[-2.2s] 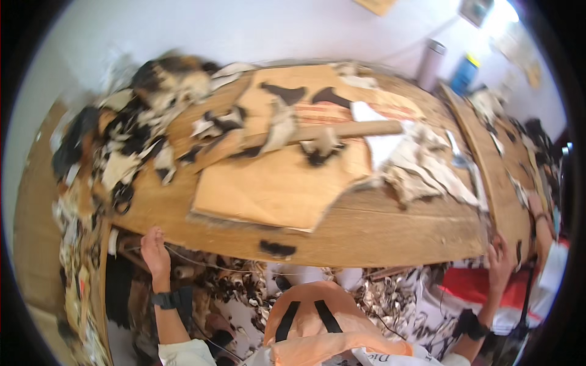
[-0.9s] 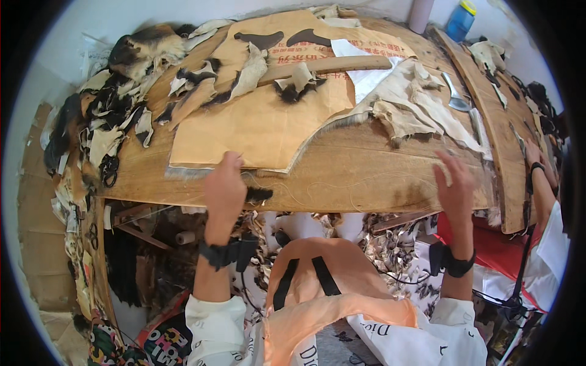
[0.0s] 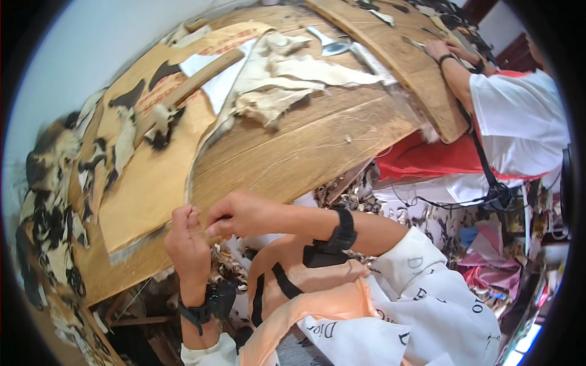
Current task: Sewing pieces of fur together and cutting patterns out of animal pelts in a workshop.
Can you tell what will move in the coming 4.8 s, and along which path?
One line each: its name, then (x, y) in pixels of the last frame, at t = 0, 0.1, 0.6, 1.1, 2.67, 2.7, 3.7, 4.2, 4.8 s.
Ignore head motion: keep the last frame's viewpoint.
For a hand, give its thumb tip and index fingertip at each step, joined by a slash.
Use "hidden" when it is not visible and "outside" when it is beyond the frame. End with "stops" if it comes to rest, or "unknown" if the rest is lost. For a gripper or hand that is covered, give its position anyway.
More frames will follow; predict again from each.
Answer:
needle and white thread: (203, 222) (204, 226) (259, 187) (255, 208) (251, 214) (251, 214) (252, 216) (254, 209) (232, 158)
left hand: (191, 212)/(194, 209) (196, 213)/(198, 210) (212, 212)/(213, 204) (252, 203)/(252, 200) (260, 219)/(254, 202) (260, 219)/(254, 202) (257, 221)/(258, 209) (255, 214)/(255, 202) (105, 279)/(102, 273)
right hand: (211, 229)/(208, 224) (216, 239)/(215, 234) (269, 178)/(267, 188) (258, 207)/(258, 215) (262, 219)/(257, 208) (262, 219)/(258, 208) (264, 218)/(258, 207) (266, 204)/(259, 194) (436, 46)/(429, 42)

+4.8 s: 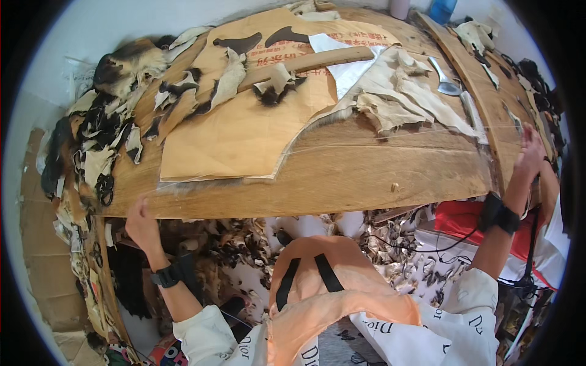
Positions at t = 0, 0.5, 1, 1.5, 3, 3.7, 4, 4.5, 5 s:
needle and white thread: (348, 147) (281, 167) (299, 142) (390, 150) (342, 205) (479, 164) (429, 117) (386, 106) (384, 110)
left hand: (144, 201)/(142, 193) (279, 180)/(283, 171) (313, 204)/(299, 170) (295, 209)/(300, 219) (195, 246)/(198, 248) (194, 153)/(201, 154) (326, 78)/(326, 78) (376, 111)/(379, 100) (375, 116)/(380, 104)
right hand: (528, 127)/(524, 120) (304, 179)/(288, 165) (319, 145)/(319, 141) (487, 82)/(480, 75) unknown

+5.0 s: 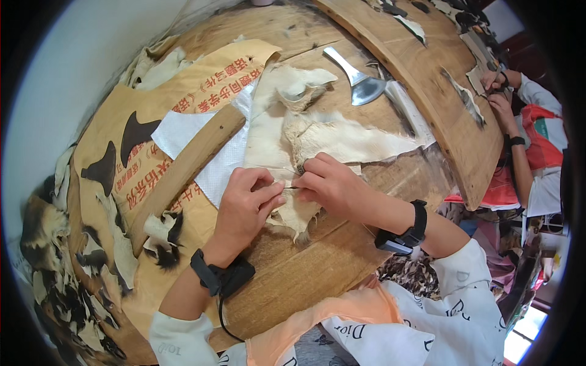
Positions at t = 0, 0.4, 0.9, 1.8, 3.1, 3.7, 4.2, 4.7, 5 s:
needle and white thread: (289, 188) (292, 184) (295, 181) (290, 187) (404, 140) (346, 146) (300, 178) (359, 213) (339, 262)
left hand: (282, 201)/(282, 185) (285, 191)/(286, 182) (282, 190)/(285, 181) (274, 189)/(281, 179) (283, 187)/(291, 175) stops
right hand: (305, 198)/(301, 186) (302, 190)/(302, 181) (306, 174)/(305, 170) (295, 190)/(293, 173) (520, 73)/(518, 58) (380, 133)/(378, 126) (317, 177)/(319, 174) (375, 230)/(377, 225) (362, 262)/(352, 262)

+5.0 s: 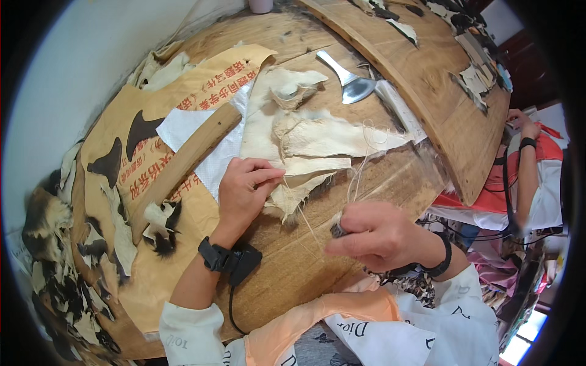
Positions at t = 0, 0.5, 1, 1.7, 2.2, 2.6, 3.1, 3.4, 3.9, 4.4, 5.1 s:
needle and white thread: (325, 247) (288, 190) (297, 185) (286, 188) (344, 220) (350, 215) (392, 191) (341, 146) hidden hidden hidden
silver fan-shaped knife: (349, 81) (349, 81) (349, 81) (349, 81) (349, 81) (349, 81) (349, 81) (349, 81) (338, 71) (354, 66) (279, 82)
black and white fur tuft: (160, 225) (160, 225) (160, 225) (160, 225) (160, 225) (160, 225) (160, 225) (160, 225) (147, 235) (116, 283) hidden
long cream fur scrap: (122, 231) (122, 231) (122, 231) (122, 231) (122, 231) (122, 231) (122, 231) (122, 231) (122, 231) (108, 214) hidden
left hand: (276, 181)/(280, 171) (279, 200)/(288, 184) (274, 173)/(274, 170) (275, 188)/(277, 179) (287, 180)/(290, 173) (300, 185)/(297, 186) (301, 178)/(297, 187) (250, 162)/(256, 167) (185, 187)/(168, 171) (136, 251)/(127, 230) (96, 282)/(92, 271)
right hand: (349, 249)/(337, 246) (305, 201)/(300, 199) (324, 202)/(317, 195) (302, 205)/(304, 204) (390, 239)/(383, 236) (392, 239)/(385, 234) (454, 214)/(456, 210) (420, 137)/(418, 139) (350, 89)/(347, 78) (361, 76)/(359, 66) (285, 93)/(296, 85)

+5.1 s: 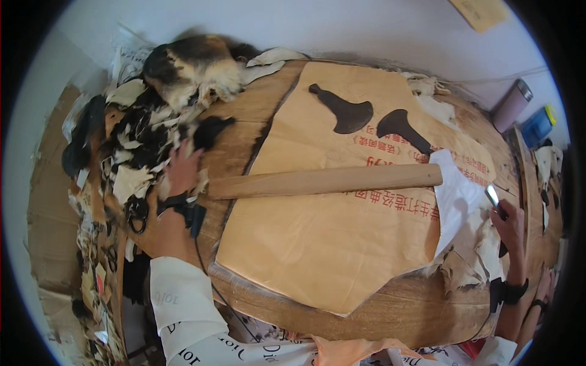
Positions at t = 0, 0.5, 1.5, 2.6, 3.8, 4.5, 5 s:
silver fan-shaped knife: (496, 203) (477, 201) (530, 259) (471, 242) (482, 258) (473, 256) (458, 248)
long wooden stick: (325, 180) (332, 177) (300, 148) stops
tan paper pattern with red lettering: (343, 197) (343, 197) (373, 190) (354, 191) stops
cream and grey fur offcut: hidden hidden (457, 279) (446, 277) (454, 283) (455, 288) (454, 295)
left hand: (194, 164)/(200, 152) (305, 198)/(310, 171) (446, 292)/(459, 263) (455, 287)/(460, 281) (450, 290)/(458, 279) (447, 291)/(457, 279) (441, 307)/(456, 294)
right hand: (494, 213)/(501, 214) (476, 210)/(478, 205) (542, 259)/(542, 252) (462, 262)/(453, 261) (466, 274)/(462, 269) (458, 274)/(450, 271) (445, 266)/(441, 262)

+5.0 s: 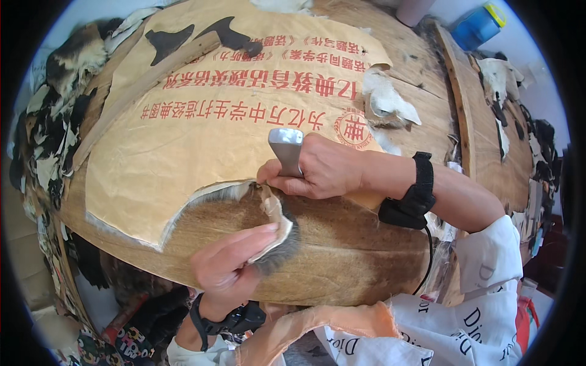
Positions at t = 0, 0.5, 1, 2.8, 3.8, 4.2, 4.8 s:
silver fan-shaped knife: (288, 156) (323, 135) (210, 96) (411, 112) (276, 59) (170, 40) (182, 63)
long wooden stick: (137, 89) (137, 89) (137, 89) (339, 17) (188, 33) stops
dark fan-shaped knife with knob handle: (168, 41) (168, 41) (168, 41) (168, 41) (168, 41) (160, 47) (186, 85)
dark fan-shaped knife with thick handle: (232, 38) (232, 38) (232, 38) (232, 38) (240, 51) (220, 43) (220, 43)
large stitched cream fur pelt: (386, 110) (386, 110) (386, 110) (385, 127) (403, 117) stops
cream and grey fur offcut: (277, 233) (137, 278) hidden hidden hidden hidden hidden
left hand: (264, 249)/(274, 232) (120, 274)/(121, 260) (67, 336)/(74, 337) (97, 181)/(95, 171) (100, 192)/(92, 184) (104, 194)/(97, 183) (106, 192)/(101, 191)
right hand: (277, 186)/(274, 181) (296, 145)/(286, 151) (208, 111)/(221, 102) (400, 130)/(412, 110) (272, 70)/(285, 58) (168, 51)/(182, 42) (176, 76)/(192, 62)

